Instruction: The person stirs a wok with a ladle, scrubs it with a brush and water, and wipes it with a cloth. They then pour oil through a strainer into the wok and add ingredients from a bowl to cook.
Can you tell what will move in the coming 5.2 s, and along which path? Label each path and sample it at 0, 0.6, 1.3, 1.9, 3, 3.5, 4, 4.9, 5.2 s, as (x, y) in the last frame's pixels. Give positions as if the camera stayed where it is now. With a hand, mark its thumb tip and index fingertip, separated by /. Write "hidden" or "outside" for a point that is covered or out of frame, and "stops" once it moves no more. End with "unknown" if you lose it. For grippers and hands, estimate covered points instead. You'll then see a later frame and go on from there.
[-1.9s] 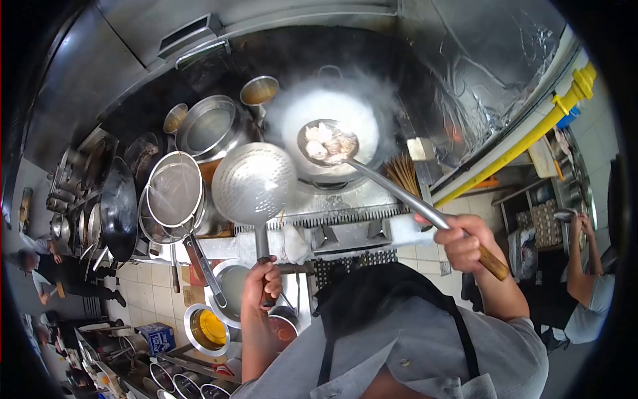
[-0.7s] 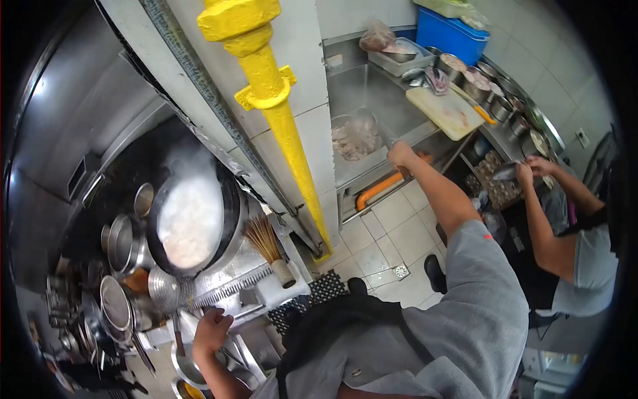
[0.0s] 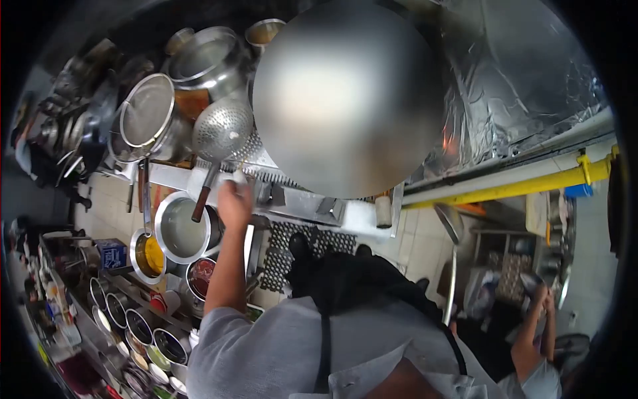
long steel ladle with wooden grip: (454, 261) (406, 130) (365, 36) (349, 37) (366, 50) (384, 60) (402, 84) (295, 22) outside
black two-handled wok: (319, 91) (319, 91) (319, 91) (311, 93) (299, 94) (298, 90) (304, 94) (302, 100) (308, 87)
white cloth: (240, 182) (239, 193) (268, 164) (262, 153) (235, 151) (230, 147) (227, 144) (260, 156) (290, 146)
left hand: (246, 187)/(237, 186) (300, 241)/(305, 240) (258, 143)/(273, 147) (263, 140)/(268, 144) (239, 141)/(242, 140) (232, 140)/(234, 138) (232, 141)/(230, 133) (260, 149)/(260, 151) (288, 139)/(292, 149)
right hand: (438, 327)/(445, 323) (407, 214)/(412, 212) (385, 65)/(386, 64) (371, 63)/(376, 66) (372, 78)/(382, 85) (386, 88)/(398, 92) (404, 115)/(410, 118) (302, 58)/(315, 42) outside

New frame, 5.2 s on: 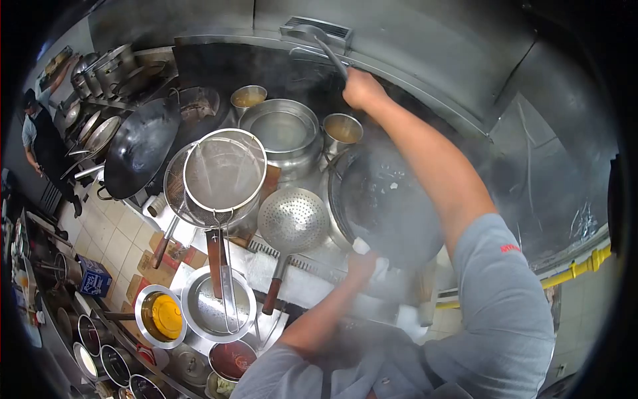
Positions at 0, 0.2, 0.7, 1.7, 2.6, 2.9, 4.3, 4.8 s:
long steel ladle with wooden grip: (334, 60) (324, 70) (327, 57) (325, 159) (409, 188) (341, 153) hidden hidden
white cloth: (373, 257) (374, 257) (375, 257) (309, 330) (322, 351) (291, 353) outside outside
steel swivel faucet spout: (311, 51) (311, 51) (309, 52) (313, 67) stops
left hand: (375, 251)/(370, 259) (376, 250)/(373, 258) (377, 251)/(375, 258) (311, 325)/(318, 324) (319, 347)/(333, 340) (288, 353)/(303, 342) outside outside
right hand: (349, 85)/(349, 78) (348, 94)/(345, 89) (349, 77)/(347, 68) (344, 165)/(337, 168) (423, 221)/(425, 220) (353, 183)/(357, 183) outside unknown

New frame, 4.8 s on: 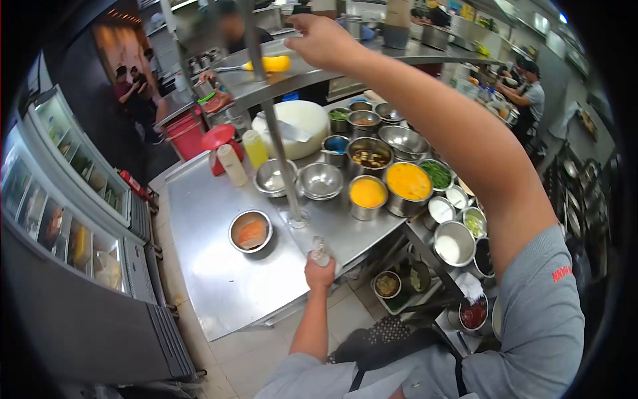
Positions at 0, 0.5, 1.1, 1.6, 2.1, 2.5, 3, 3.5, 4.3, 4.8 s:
white cloth: (319, 252) (320, 252) (493, 323) outside outside outside outside outside outside outside
yellow long-neck gas lighter: (263, 65) (363, 69) hidden outside outside outside hidden hidden hidden hidden
left hand: (331, 255)/(319, 252) (333, 256)/(320, 252) (499, 325)/(503, 317) outside outside outside outside outside outside outside
right hand: (288, 39)/(291, 19) (395, 102)/(388, 77) unknown

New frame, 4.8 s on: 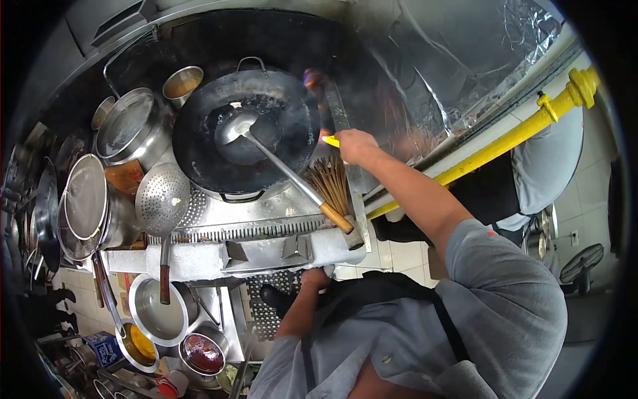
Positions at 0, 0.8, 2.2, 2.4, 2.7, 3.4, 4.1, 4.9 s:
long steel ladle with wooden grip: (286, 170) (286, 170) (286, 170) (286, 170) (286, 170) (276, 133) (124, 140) (156, 133)
perforated steel skimmer: (162, 204) (162, 204) (162, 204) (162, 204) (162, 204) (162, 204) (162, 204) (149, 198)
white cloth: (327, 270) (322, 275) outside outside outside (201, 351) (154, 298) (173, 277)
yellow long-neck gas lighter: (331, 141) (321, 114) hidden hidden hidden hidden hidden hidden
left hand: (328, 279)/(319, 275) (319, 282)/(313, 273) outside unknown
right hand: (345, 146)/(339, 142) (353, 140)/(343, 116) unknown

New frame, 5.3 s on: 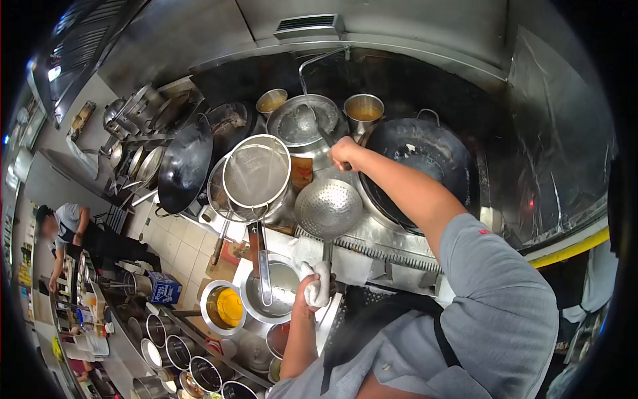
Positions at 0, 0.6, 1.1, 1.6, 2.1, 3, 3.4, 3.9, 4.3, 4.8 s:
long steel ladle with wooden grip: (325, 137) (415, 162) (419, 146) (339, 222) (328, 223) stops
white cloth: (313, 276) (354, 270) (416, 232) (321, 291) (387, 261) (420, 230) (415, 227) stops
bamboo wok brush: (475, 274) (475, 274) (475, 274) (475, 274) (469, 249) (415, 167) (417, 193) (423, 162) (428, 151) (408, 152)
left hand: (317, 274)/(327, 272) (344, 257)/(362, 251) (419, 221)/(421, 226) (317, 287)/(318, 270) (380, 251)/(391, 248) (418, 226)/(417, 233) stops
right hand: (328, 152)/(332, 158) (451, 183)/(438, 186) (436, 210)/(440, 198) (338, 262)/(345, 258) (464, 283)/(480, 266) (430, 176)/(428, 164) (450, 200)/(436, 182) (446, 173)/(440, 159) (451, 155)/(450, 152) (442, 161)/(434, 155)

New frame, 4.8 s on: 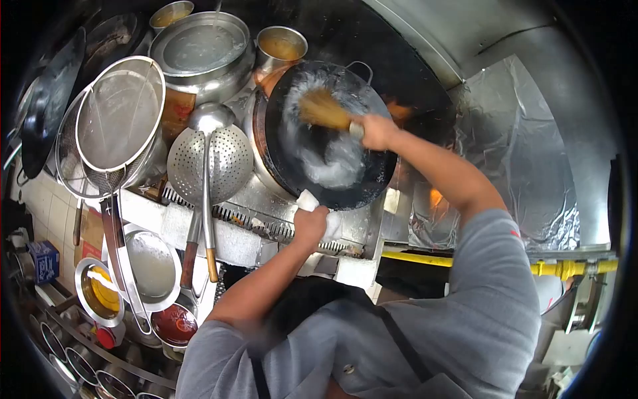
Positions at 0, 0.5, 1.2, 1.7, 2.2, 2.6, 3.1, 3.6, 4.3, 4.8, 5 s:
bamboo wok brush: (329, 113) (316, 171) (345, 178) (350, 137) (316, 108) (402, 161) (380, 179) (375, 142) (353, 172) (369, 186) (320, 137)
right hand: (370, 136)/(360, 125) (349, 204)/(337, 171) (379, 184)/(362, 163) (376, 150)/(374, 143) (332, 141)/(331, 117) (427, 184)/(413, 167) (414, 182)/(403, 164) (401, 148)/(402, 139) (386, 181)/(371, 163) (380, 201)/(367, 180) (337, 161)/(331, 154)

